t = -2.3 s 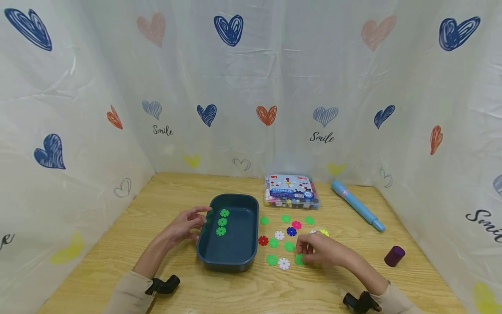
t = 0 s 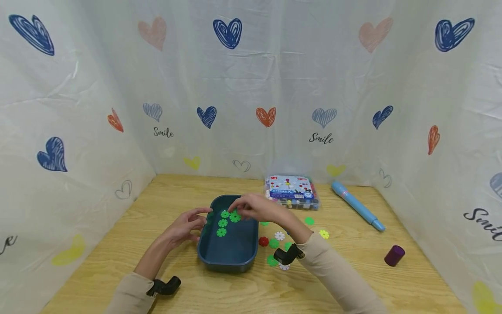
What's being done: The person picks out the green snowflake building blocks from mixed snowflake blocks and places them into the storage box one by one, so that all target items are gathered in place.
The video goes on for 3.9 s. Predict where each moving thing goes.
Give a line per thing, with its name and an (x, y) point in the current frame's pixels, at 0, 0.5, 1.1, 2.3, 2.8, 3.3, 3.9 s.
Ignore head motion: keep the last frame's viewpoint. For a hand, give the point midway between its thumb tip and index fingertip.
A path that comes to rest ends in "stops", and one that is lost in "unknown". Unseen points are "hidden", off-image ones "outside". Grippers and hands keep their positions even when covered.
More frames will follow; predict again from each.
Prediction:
green snowflake block: (235, 216) (226, 217) (221, 225) (219, 242) stops
right hand: (230, 214) (220, 216) (216, 222) (215, 235) (223, 221) (244, 219) (272, 226)

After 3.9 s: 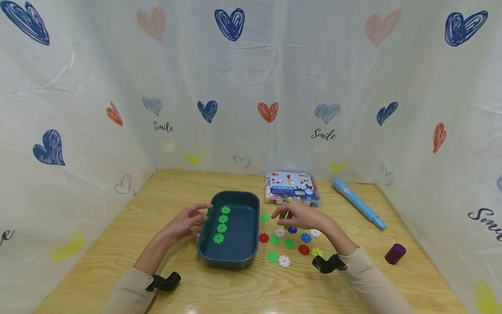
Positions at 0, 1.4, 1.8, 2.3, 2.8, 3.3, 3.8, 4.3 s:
green snowflake block: (289, 244) (289, 244) (290, 243) (291, 241) (289, 235) (282, 220) (257, 208) (239, 214)
right hand: (273, 224) (289, 246) (290, 245) (290, 240) (289, 233) (280, 219) (253, 207) (234, 212)

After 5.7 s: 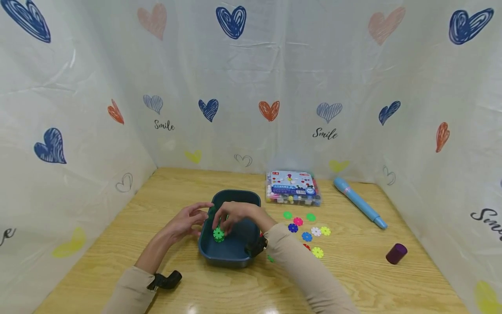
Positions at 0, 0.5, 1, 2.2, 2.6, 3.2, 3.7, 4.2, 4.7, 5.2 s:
green snowflake block: (218, 233) (217, 243) (216, 249) stops
green snowflake block: (311, 217) (311, 217) (311, 217) (311, 217) (311, 217) (311, 217) (311, 219) (310, 220) (310, 211) (303, 202)
right hand: (214, 231) (213, 239) (213, 241) (294, 209) (307, 217) (310, 222) (310, 222) (310, 219) (311, 212) (302, 199)

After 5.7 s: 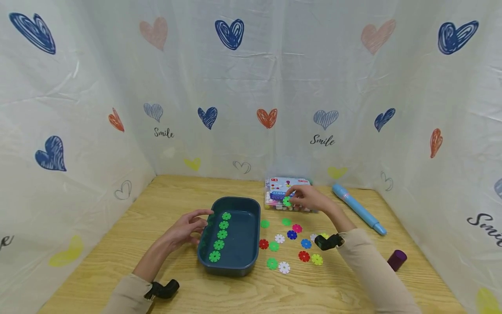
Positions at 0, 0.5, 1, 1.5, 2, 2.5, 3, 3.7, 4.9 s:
green snowflake block: (287, 201) (269, 200) (253, 202) (242, 207) (238, 211) (238, 214) (239, 218) stops
right hand: (286, 200) (267, 198) (249, 201) (238, 205) (235, 209) (236, 212) (236, 212) (252, 206) (273, 245)

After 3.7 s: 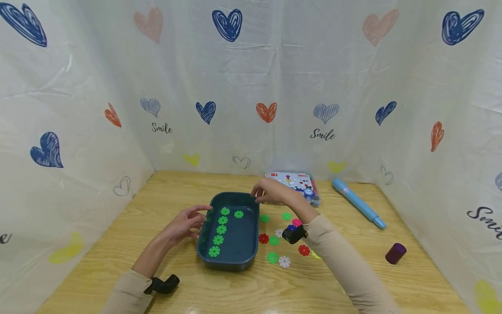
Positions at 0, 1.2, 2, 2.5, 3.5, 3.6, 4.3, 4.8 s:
green snowflake block: (274, 241) (274, 241) (274, 240) (274, 239) (263, 213) (259, 212) (244, 212) (238, 214)
right hand: (252, 201) (273, 241) (271, 243) (273, 239) (260, 212) (256, 211) (240, 210) (235, 212)

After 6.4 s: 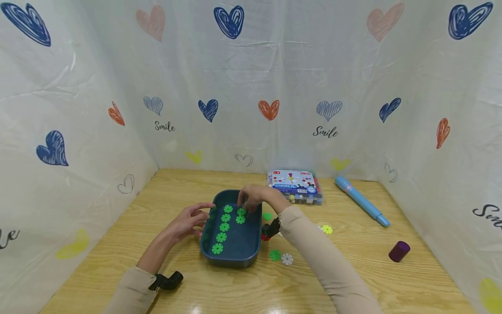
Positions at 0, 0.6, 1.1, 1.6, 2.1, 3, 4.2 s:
right hand: (239, 208) (263, 207) (287, 214) (290, 215) (287, 217) (288, 215) (282, 206)

